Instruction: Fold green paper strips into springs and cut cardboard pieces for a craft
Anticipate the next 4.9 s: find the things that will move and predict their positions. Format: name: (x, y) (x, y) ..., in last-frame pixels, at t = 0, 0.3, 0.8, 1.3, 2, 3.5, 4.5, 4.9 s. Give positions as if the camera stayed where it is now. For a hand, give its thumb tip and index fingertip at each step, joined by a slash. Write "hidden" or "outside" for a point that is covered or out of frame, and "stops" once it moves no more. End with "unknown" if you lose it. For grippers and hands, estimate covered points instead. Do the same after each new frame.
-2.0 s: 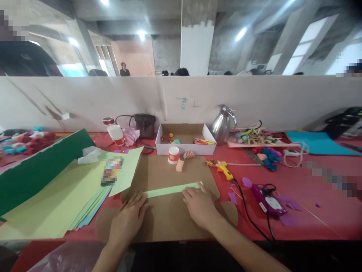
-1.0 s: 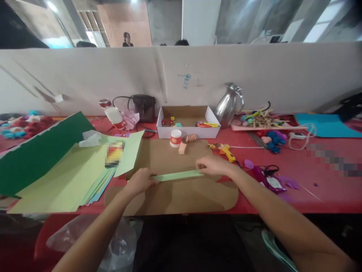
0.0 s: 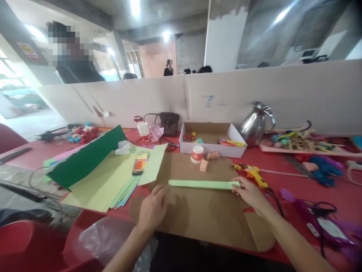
light green folded paper strip: (204, 184) (200, 185) (195, 177) (196, 170) stops
light green paper sheet: (154, 163) (154, 163) (165, 173) (193, 206) (196, 194) (197, 193) (197, 190) (197, 190)
left hand: (163, 193)/(170, 185) (151, 184)/(150, 173) (148, 191)/(159, 185) (156, 211)/(169, 211) (164, 201)/(164, 201) (167, 198)/(165, 200) (169, 189)/(166, 192) (168, 190)/(167, 193)
right hand: (232, 185)/(230, 183) (229, 183)/(227, 174) (208, 189)/(204, 180) (222, 211)/(201, 207) (235, 207)/(228, 204) (236, 205)/(235, 208) (233, 198)/(238, 204) (231, 197)/(238, 205)

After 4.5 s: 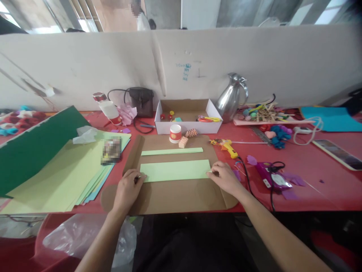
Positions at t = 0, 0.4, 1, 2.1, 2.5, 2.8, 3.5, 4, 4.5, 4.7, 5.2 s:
left hand: (144, 175)/(142, 179) (143, 176)/(143, 179) (152, 184)/(167, 178) (186, 194)/(184, 178) (149, 180)/(149, 181) (147, 180)/(146, 183) (147, 177)/(144, 174) (168, 192)/(172, 177) (156, 185)/(158, 179) (157, 172)/(160, 170) (154, 172)/(158, 167)
right hand: (209, 173)/(213, 177) (207, 172)/(212, 177) (203, 181)/(189, 177) (192, 187)/(186, 175) (198, 179)/(194, 172) (202, 175)/(202, 175) (202, 175)/(199, 168) (189, 189)/(185, 177) (203, 185)/(201, 179) (200, 173)/(202, 177) (201, 167)/(194, 162)

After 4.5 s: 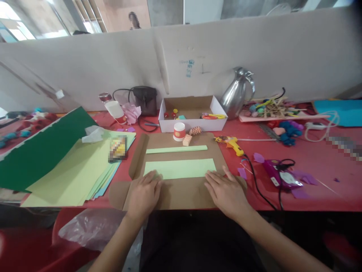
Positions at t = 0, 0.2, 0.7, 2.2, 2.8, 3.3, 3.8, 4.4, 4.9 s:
left hand: (161, 182)/(163, 177) (161, 170)/(164, 168) (159, 169)/(163, 164) (160, 180)/(165, 171) (165, 179)/(175, 170) (170, 179)/(171, 175) (163, 179)/(166, 174) (162, 168)/(156, 172) (163, 168)/(156, 172)
right hand: (208, 182)/(205, 177) (204, 171)/(206, 174) (206, 164)/(198, 160) (212, 169)/(202, 164) (197, 174)/(191, 164) (196, 175)/(190, 168) (197, 172)/(196, 173) (201, 161)/(204, 163) (204, 164)/(207, 169)

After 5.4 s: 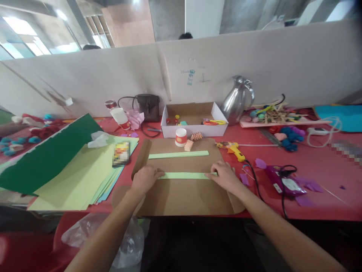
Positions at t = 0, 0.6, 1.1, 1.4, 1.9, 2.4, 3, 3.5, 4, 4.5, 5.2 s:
light green paper sheet: (183, 175) (181, 177) (182, 177) (181, 175) (179, 172) (169, 173) (185, 171) (191, 173) (190, 170) (190, 173) (189, 173)
left hand: (163, 173)/(157, 177) (153, 175)/(153, 175) (154, 179)/(157, 178) (152, 174)/(155, 177) (153, 173)/(158, 173) (193, 176)/(194, 176) (158, 172)/(161, 172) (174, 173)/(178, 174) (161, 170)/(164, 172) (161, 173)/(164, 176) (161, 170)/(165, 172)
right hand: (208, 173)/(213, 175) (209, 174)/(210, 175) (212, 171)/(210, 176) (214, 173)/(207, 171) (212, 173)/(204, 172) (205, 175)/(199, 175) (223, 171)/(215, 171) (225, 174)/(216, 173) (229, 172)/(224, 171) (226, 174)/(220, 173) (221, 176)/(219, 176)

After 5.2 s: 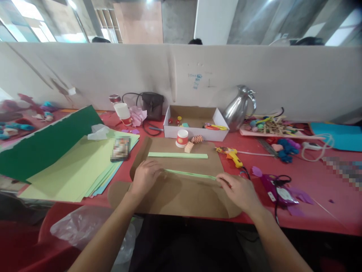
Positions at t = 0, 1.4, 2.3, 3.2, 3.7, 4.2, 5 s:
light green paper sheet: (188, 174) (184, 154) (195, 180) (178, 155) (173, 154) (175, 161) (166, 171)
left hand: (161, 168)/(165, 170) (198, 166)/(195, 165) (172, 149)/(172, 149) (191, 163)/(189, 165) (187, 160)/(185, 159) (172, 155)/(171, 155) (184, 175)/(194, 166)
right hand: (219, 180)/(217, 180) (197, 173)/(194, 178) (216, 202)/(216, 211) (200, 182)/(198, 189) (196, 175)/(193, 178) (202, 176)/(200, 179) (211, 166)/(206, 169)

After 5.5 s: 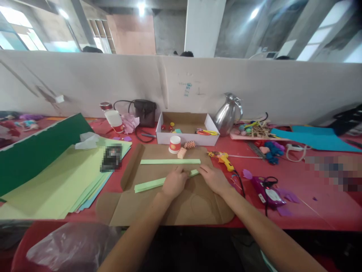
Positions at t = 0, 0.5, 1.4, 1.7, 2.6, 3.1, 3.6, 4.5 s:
yellow hot glue gun: (224, 159) (228, 159) (239, 160) (239, 174) (220, 170) (222, 164) (224, 152) (223, 158)

